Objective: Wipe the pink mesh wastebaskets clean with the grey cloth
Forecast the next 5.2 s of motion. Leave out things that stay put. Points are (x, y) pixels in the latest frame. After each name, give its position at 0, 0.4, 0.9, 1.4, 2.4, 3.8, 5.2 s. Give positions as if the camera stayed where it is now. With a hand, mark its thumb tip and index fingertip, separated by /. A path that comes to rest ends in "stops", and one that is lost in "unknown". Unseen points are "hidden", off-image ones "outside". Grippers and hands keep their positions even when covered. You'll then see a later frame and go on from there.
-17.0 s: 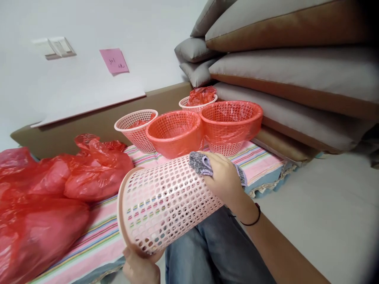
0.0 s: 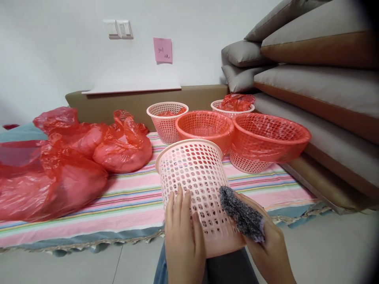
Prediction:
grey cloth: (242, 213) (231, 224) (224, 225) (227, 224) (225, 228) (235, 206) (232, 210)
left hand: (191, 216)/(190, 192) (197, 217)/(198, 191) (189, 212)/(191, 191) (189, 209)/(191, 191) (187, 209)/(186, 190) (187, 208)/(186, 191) (185, 206)/(174, 187)
right hand: (240, 221)/(235, 198) (233, 235)/(216, 204) (222, 244)/(206, 208) (214, 249)/(208, 207) (215, 238)/(200, 212) (234, 211)/(232, 189) (220, 223)/(228, 191)

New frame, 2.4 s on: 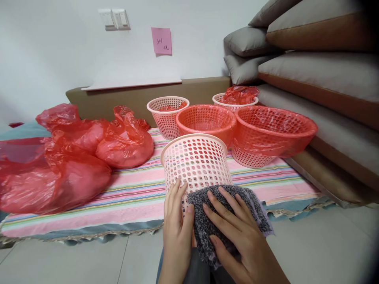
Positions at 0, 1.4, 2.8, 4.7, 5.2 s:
grey cloth: (225, 221) (235, 200) (232, 204) (230, 206) (229, 207)
left hand: (188, 203)/(187, 184) (188, 202)/(186, 186) (185, 200)/(175, 182) unknown
right hand: (214, 231)/(200, 206) (234, 205)/(233, 183) (220, 216)/(229, 185) (217, 226)/(226, 185) (216, 226)/(225, 187)

